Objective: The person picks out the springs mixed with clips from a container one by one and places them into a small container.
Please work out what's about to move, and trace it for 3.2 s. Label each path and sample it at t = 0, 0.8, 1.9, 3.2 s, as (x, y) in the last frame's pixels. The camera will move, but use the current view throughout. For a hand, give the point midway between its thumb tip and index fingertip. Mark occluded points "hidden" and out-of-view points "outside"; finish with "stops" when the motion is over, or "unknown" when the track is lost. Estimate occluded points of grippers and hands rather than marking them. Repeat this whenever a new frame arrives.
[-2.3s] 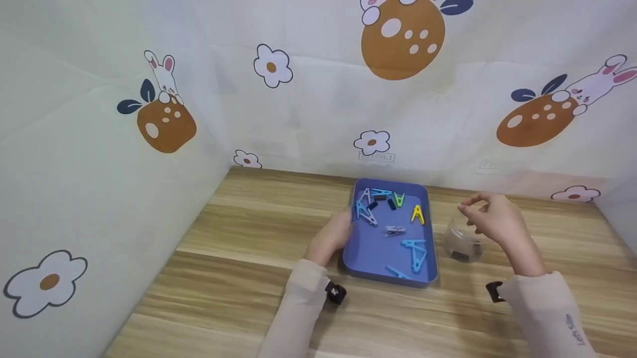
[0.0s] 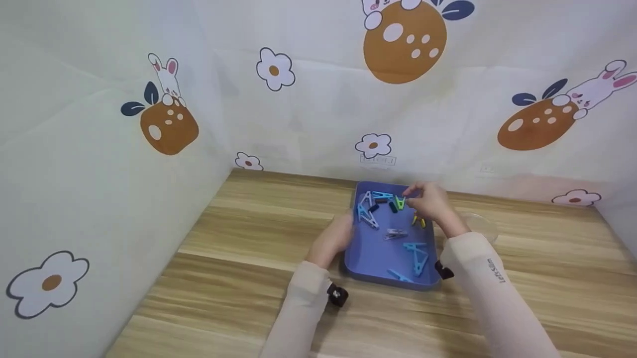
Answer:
right hand: (403, 202) (399, 205) (395, 208) (389, 211)

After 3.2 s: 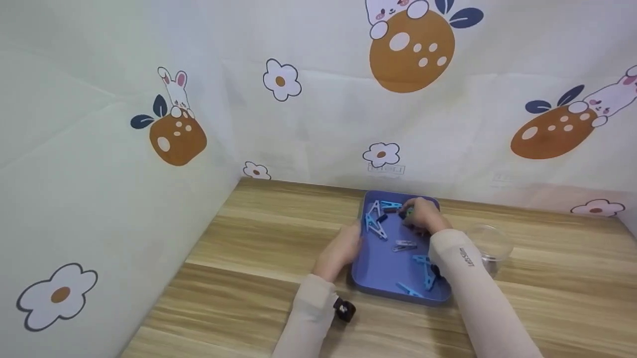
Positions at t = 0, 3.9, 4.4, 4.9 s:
small black spring: (402, 214) (413, 218) (418, 222) (430, 225)
right hand: (398, 221) (407, 225) (413, 228) (423, 231)

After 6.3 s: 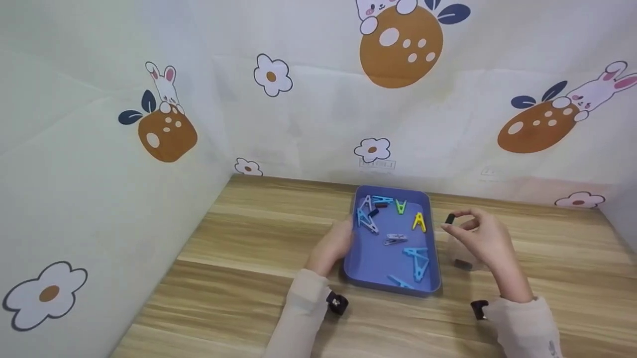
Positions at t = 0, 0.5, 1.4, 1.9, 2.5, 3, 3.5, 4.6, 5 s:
small black spring: (450, 219) (462, 220) (480, 227) (482, 232) (479, 233) (468, 242) stops
right hand: (445, 225) (457, 226) (474, 233) (478, 236) (476, 237) (477, 236) (474, 228) (419, 210) (405, 209)

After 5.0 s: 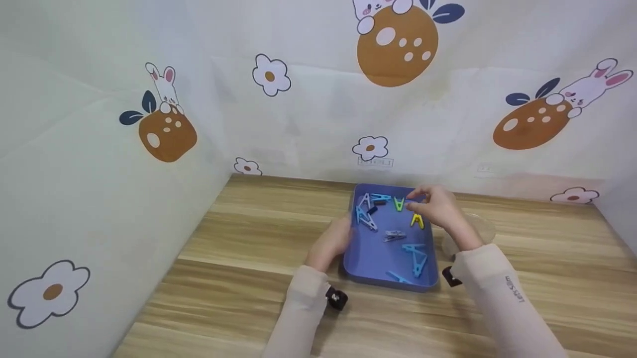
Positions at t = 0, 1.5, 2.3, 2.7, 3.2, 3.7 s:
right hand: (403, 206) (381, 206) (376, 211) (375, 212) (374, 213) (372, 221)

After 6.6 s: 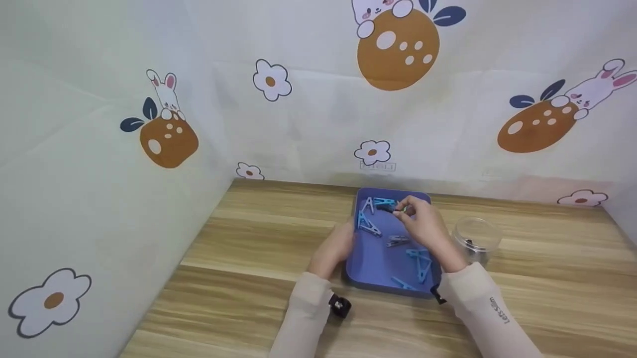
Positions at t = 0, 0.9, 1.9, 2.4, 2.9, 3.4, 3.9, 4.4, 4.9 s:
small black spring: (387, 209) (399, 218) (414, 222) (425, 225) (439, 224) (451, 223) (465, 225) (471, 230) (471, 235)
right hand: (393, 215) (403, 223) (419, 231) (430, 233) (444, 234) (458, 233) (471, 234) (477, 238) (477, 242)

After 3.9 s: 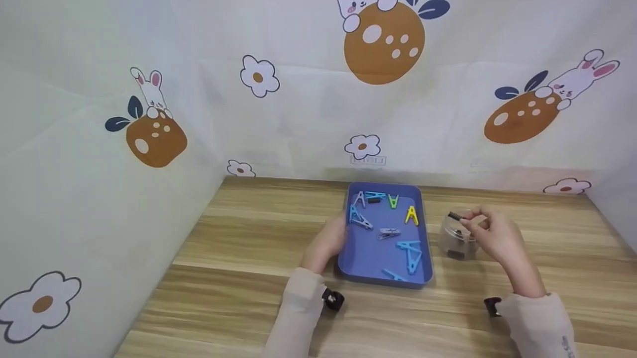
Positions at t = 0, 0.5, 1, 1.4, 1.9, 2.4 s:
small black spring: (454, 216) (459, 221) (460, 225) (460, 227) stops

